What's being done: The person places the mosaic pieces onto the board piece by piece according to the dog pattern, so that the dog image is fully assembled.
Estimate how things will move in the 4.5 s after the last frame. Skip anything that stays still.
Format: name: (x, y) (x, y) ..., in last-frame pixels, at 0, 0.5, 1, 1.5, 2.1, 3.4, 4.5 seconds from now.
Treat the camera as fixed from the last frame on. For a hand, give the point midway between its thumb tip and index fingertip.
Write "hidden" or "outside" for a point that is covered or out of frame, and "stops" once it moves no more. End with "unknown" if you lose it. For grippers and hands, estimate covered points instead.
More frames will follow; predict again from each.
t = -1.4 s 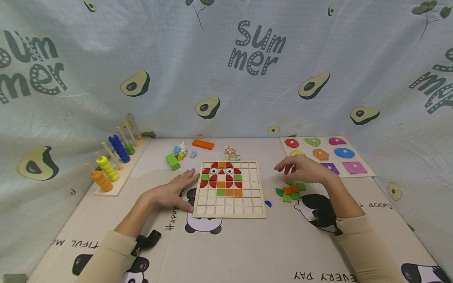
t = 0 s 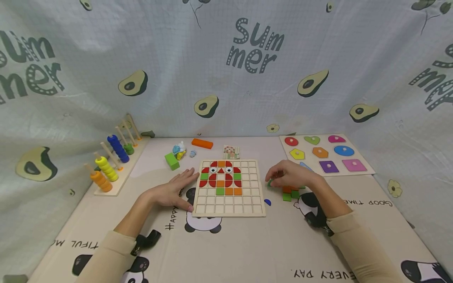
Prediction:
dark green quarter-circle tile: (269, 183) (246, 189) stops
dark blue leaf-shaped tile: (268, 202) (268, 202) (268, 202) (268, 202) (268, 202) (264, 195) (254, 193)
right hand: (266, 184) (244, 189) (243, 193) (242, 194) (258, 195) (260, 197) (250, 196)

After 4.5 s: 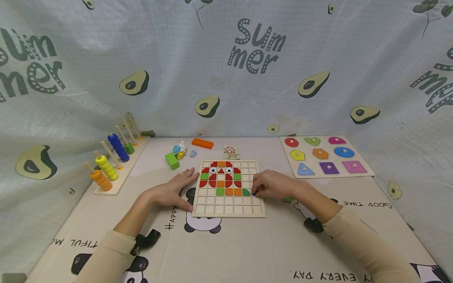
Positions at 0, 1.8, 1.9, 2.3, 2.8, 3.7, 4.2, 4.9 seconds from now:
green square tile: (287, 200) (277, 194) (270, 189) (228, 195) (219, 200) stops
orange square tile: hidden hidden hidden hidden (286, 189) (286, 189) (286, 189) (260, 181)
right hand: (250, 196) (272, 194) (265, 189) (226, 195) (216, 202) (264, 175) (281, 190) (257, 181)

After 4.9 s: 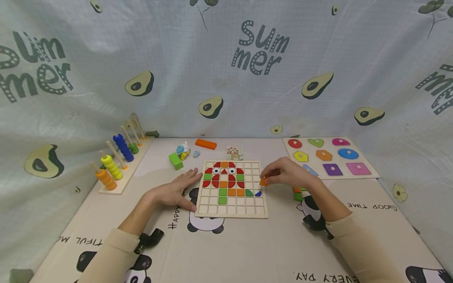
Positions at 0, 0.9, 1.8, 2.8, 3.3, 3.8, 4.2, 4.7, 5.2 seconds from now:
orange square tile: (263, 182) (231, 201) stops
orange square tile: (297, 189) (297, 189) (297, 189) (296, 189) (277, 182) (242, 198) stops
right hand: (259, 182) (225, 199) (280, 183) (290, 190) (272, 181) (238, 199) (238, 202) (238, 202) (256, 179)

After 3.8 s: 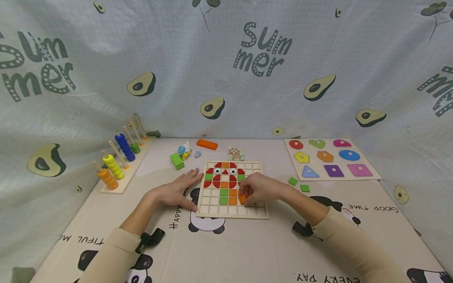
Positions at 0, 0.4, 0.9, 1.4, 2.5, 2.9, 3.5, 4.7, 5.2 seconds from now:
green square tile: (293, 181) (293, 181) (293, 181) hidden (288, 183) (274, 184) (251, 200) stops
right hand: (239, 199) (239, 202) (239, 203) (257, 180) (282, 185) (270, 184) (245, 200) (296, 186) (297, 192)

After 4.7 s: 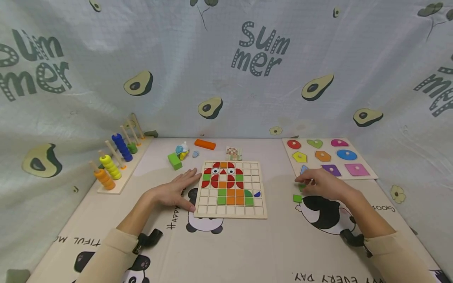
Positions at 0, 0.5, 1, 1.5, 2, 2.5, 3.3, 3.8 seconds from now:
green square tile: (302, 187) (301, 188) (259, 178) (219, 205) (221, 209) stops
green square tile: (297, 198) (297, 198) (297, 198) (297, 198) (297, 198) (297, 198) (298, 199) (283, 196)
right hand: (294, 186) (295, 192) (255, 179) (213, 204) (213, 209) (223, 202) (292, 201) (282, 196)

